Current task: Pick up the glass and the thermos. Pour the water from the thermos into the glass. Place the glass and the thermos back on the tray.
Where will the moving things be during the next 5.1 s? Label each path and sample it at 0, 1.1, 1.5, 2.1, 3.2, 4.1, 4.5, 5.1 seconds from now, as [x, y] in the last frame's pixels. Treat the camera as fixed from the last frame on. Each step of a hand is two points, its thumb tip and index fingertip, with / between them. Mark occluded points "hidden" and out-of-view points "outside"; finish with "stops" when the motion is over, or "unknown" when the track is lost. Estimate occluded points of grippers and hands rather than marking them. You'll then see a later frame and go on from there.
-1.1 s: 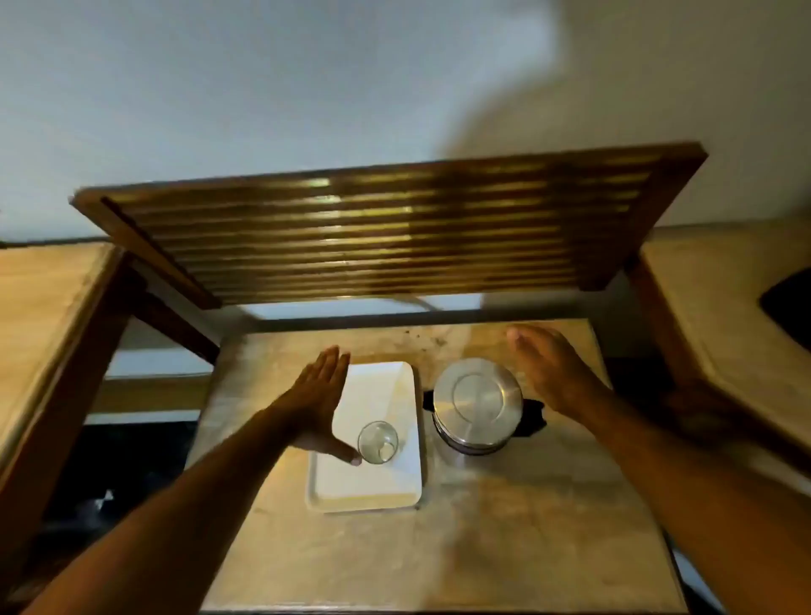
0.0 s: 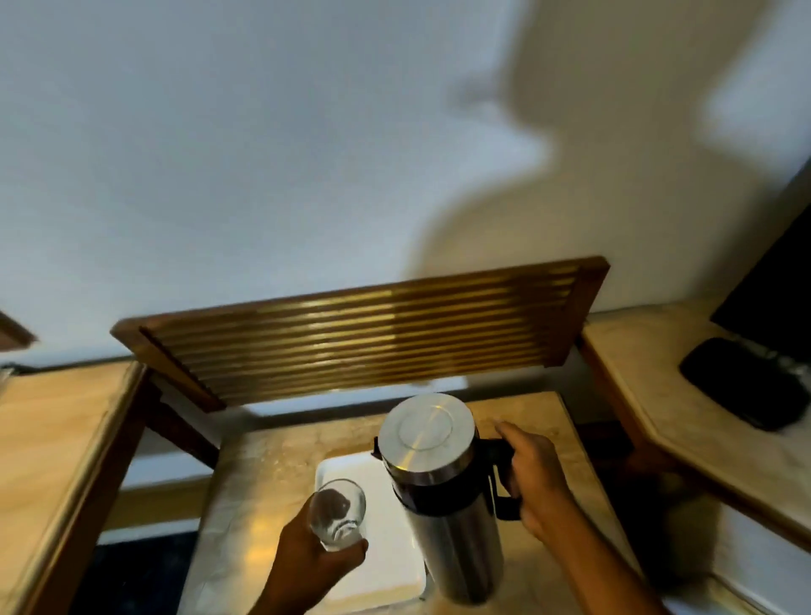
clear drinking glass: [337, 516] outside outside outside outside [56, 209] [250, 342] [356, 491]
steel thermos with dark blue handle: [444, 495] hidden hidden hidden hidden hidden [386, 349] [458, 454]
left hand: [362, 553]/[350, 504] outside outside outside outside [146, 256]/[121, 130] [303, 379]/[277, 308] [382, 511]/[356, 479]

